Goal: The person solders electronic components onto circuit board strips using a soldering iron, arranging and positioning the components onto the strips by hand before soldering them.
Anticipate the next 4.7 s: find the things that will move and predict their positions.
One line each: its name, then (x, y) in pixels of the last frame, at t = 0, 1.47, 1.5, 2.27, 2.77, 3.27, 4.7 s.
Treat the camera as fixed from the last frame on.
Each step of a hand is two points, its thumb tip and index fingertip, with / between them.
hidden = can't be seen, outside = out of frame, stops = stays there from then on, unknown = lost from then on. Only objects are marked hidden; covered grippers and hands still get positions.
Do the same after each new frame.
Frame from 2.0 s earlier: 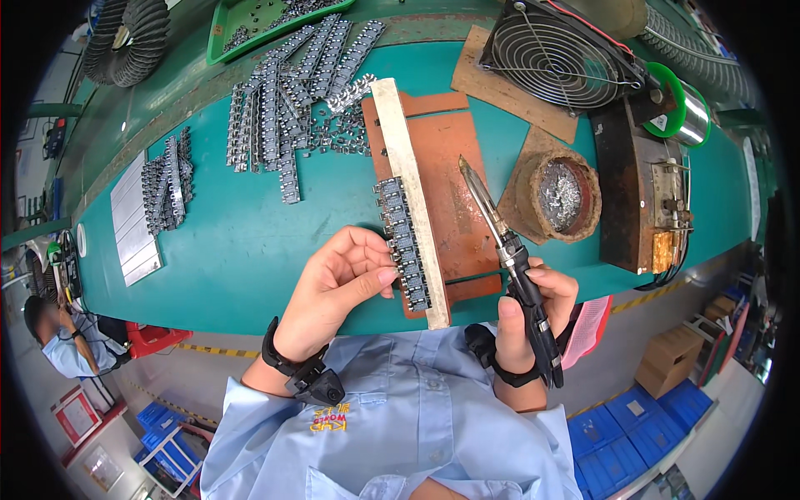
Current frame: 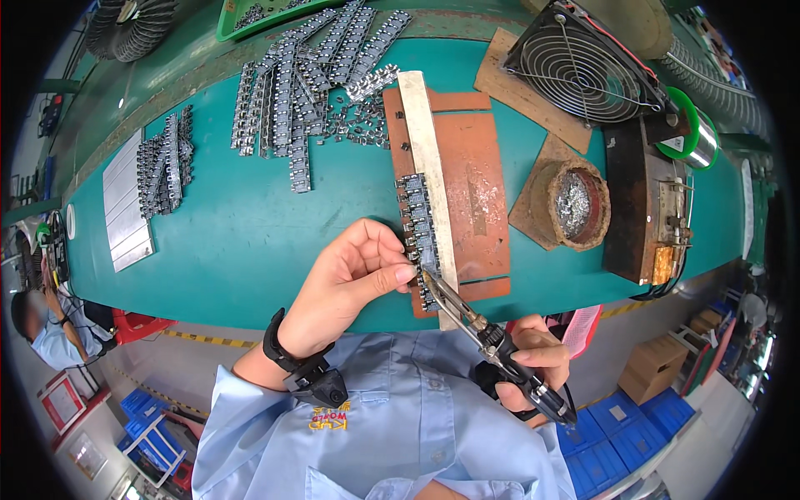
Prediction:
black soldering iron: (495, 343) (539, 261) (540, 260) (533, 265) stops
small electronic component: hidden hidden hidden hidden (384, 253) (403, 291) (413, 278)
left hand: (405, 271)/(399, 251) (367, 231)/(360, 220) (357, 211)/(351, 201) (353, 146)/(352, 136) (373, 261)/(375, 247) (395, 290)/(395, 264) (407, 278)/(398, 238)
right hand: (491, 382)/(522, 353) (523, 309)/(555, 276) (522, 306)/(555, 275) (512, 296)/(551, 276) stops

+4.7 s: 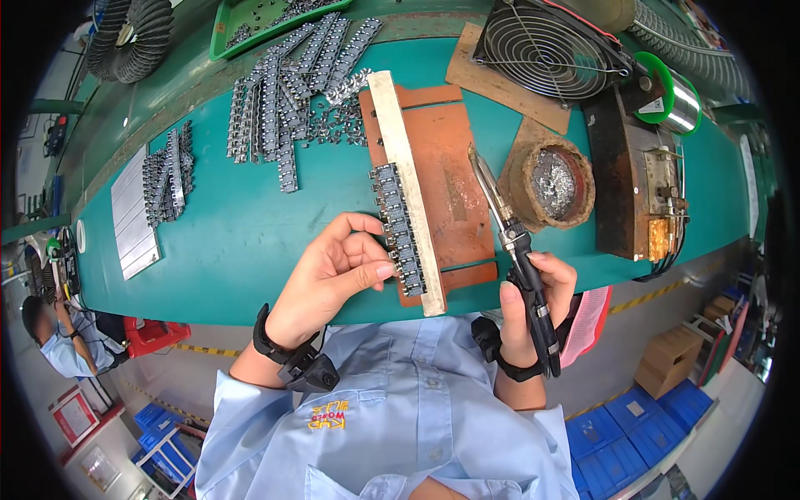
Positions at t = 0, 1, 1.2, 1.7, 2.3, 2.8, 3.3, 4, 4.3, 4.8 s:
black soldering iron: (518, 245) (486, 340) (483, 338) (482, 335) (483, 339) (515, 263) (510, 244) stops
small electronic component: hidden hidden hidden hidden hidden hidden hidden hidden (358, 141) (365, 245)
left hand: (391, 267)/(382, 230) (396, 268)/(393, 278) (397, 269)/(393, 278) (395, 266)/(393, 279) (397, 267)/(393, 279) (393, 270)/(390, 280) (339, 170)/(335, 158) (341, 153)/(337, 144) (345, 149)/(342, 140) (356, 251)/(360, 238)
right hand: (498, 284)/(536, 258) (482, 375)/(511, 349) (478, 372)/(508, 345) (483, 387)/(508, 346) (481, 379)/(507, 348) (505, 310)/(535, 272) (500, 288)/(526, 253) (493, 279)/(526, 253) stops

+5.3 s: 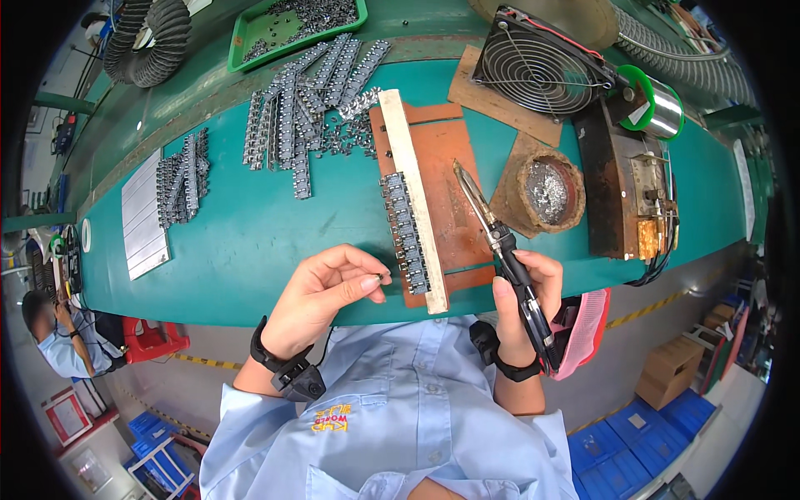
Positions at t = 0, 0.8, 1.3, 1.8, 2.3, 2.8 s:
black soldering iron: (502, 245) (502, 247) (500, 247) (502, 248) (503, 249) (514, 309)
small electronic component: (381, 279) (405, 279) (402, 279) (405, 279) stops
left hand: (372, 279)/(380, 273) (399, 280)/(390, 263) (394, 284)/(390, 261) (397, 281)/(392, 260) (401, 282)/(400, 284) (403, 278)/(401, 283)

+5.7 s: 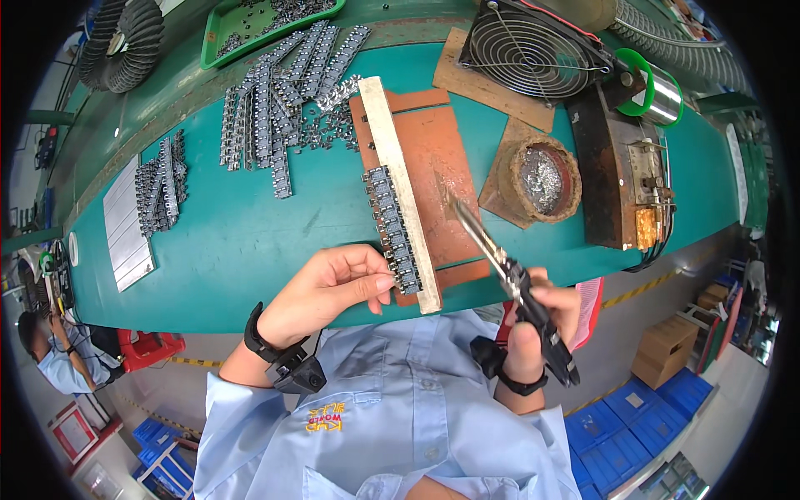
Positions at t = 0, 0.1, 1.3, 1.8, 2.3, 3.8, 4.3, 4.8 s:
black soldering iron: (518, 282) (511, 240) (501, 232) (503, 229) (503, 229) (483, 349) (486, 348) (489, 347)
small electronic component: hidden hidden (361, 230) (390, 289) (400, 286) stops
left hand: (389, 281)/(387, 286) (388, 282)/(386, 287) (341, 233)/(341, 220) (380, 293)/(382, 286) (390, 287)/(387, 271) (393, 287)/(385, 277) unknown
right hand: (506, 333)/(532, 294) (509, 285)/(531, 250) (495, 268)/(521, 243) (499, 260)/(521, 237) (499, 262)/(520, 237) (490, 393)/(505, 350) (495, 392)/(509, 351) (495, 387)/(508, 348)

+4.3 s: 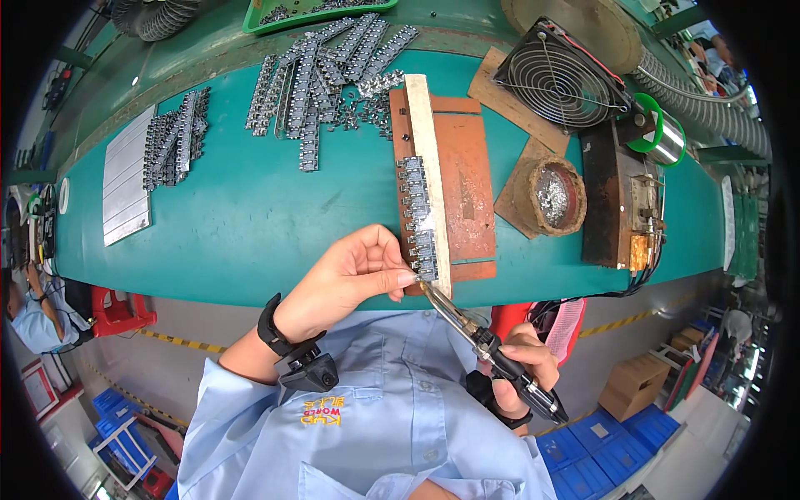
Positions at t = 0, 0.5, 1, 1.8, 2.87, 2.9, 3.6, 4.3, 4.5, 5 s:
black soldering iron: (488, 345) (491, 345) (561, 278) (540, 239) (535, 234) stops
grey circuit board strip: (419, 219) (419, 219) (419, 219) (419, 220) (437, 200) (438, 200) (224, 126) hidden hidden hidden
right hand: (494, 389)/(508, 350) (493, 384)/(509, 347) (545, 305)/(582, 287) (533, 263)/(560, 237) (526, 262)/(553, 238) (527, 262)/(554, 238) (533, 259)/(555, 235) stops

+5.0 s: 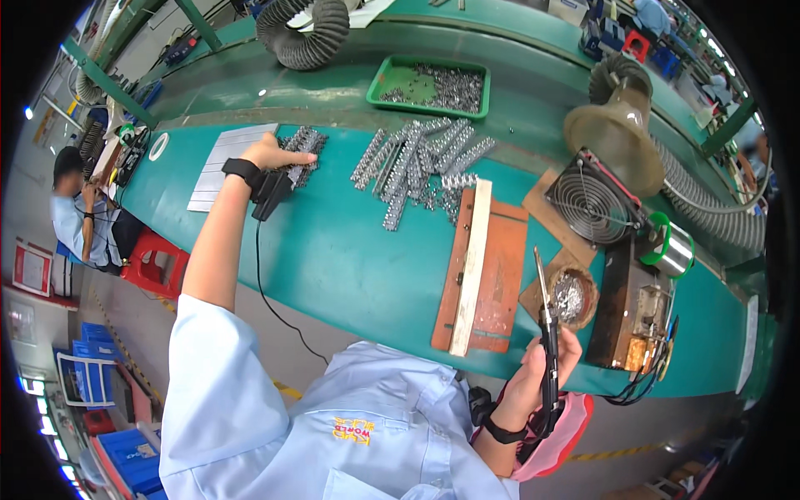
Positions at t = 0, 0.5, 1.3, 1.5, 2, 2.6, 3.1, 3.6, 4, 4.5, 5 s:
black soldering iron: (549, 322) (545, 326) (543, 327) (544, 326) (545, 323) (545, 326) (545, 329) (536, 344) (532, 338) (541, 340) (543, 338)
bunch of grey circuit board strips: (298, 156) (306, 160) (302, 153) (294, 153) (316, 146) (326, 150) (300, 112) (361, 48) (389, 46) (374, 41) (374, 41)
grey circuit board strip: hidden hidden (329, 158) (329, 158) (329, 158) (329, 158) (329, 158) (329, 158) (329, 158) (329, 158) (315, 127)
left hand: (311, 161)/(269, 142) (310, 158)/(286, 139) (308, 143)/(298, 146) (308, 139)/(303, 145) (335, 155)/(315, 150) (339, 158)/(314, 149) (316, 107)/(306, 109) (371, 56)/(353, 46) (390, 50)/(367, 42) (332, 116)/(312, 114) (311, 139)/(308, 138)
right hand: (540, 345)/(562, 327) (530, 352)/(557, 334) (528, 353)/(555, 334) (531, 351)/(557, 333) (534, 345)/(558, 332) (531, 349)/(557, 334) (527, 352)/(553, 340) (510, 355)/(534, 353) (505, 352)/(531, 345) (516, 352)/(541, 347) (518, 352)/(544, 348)

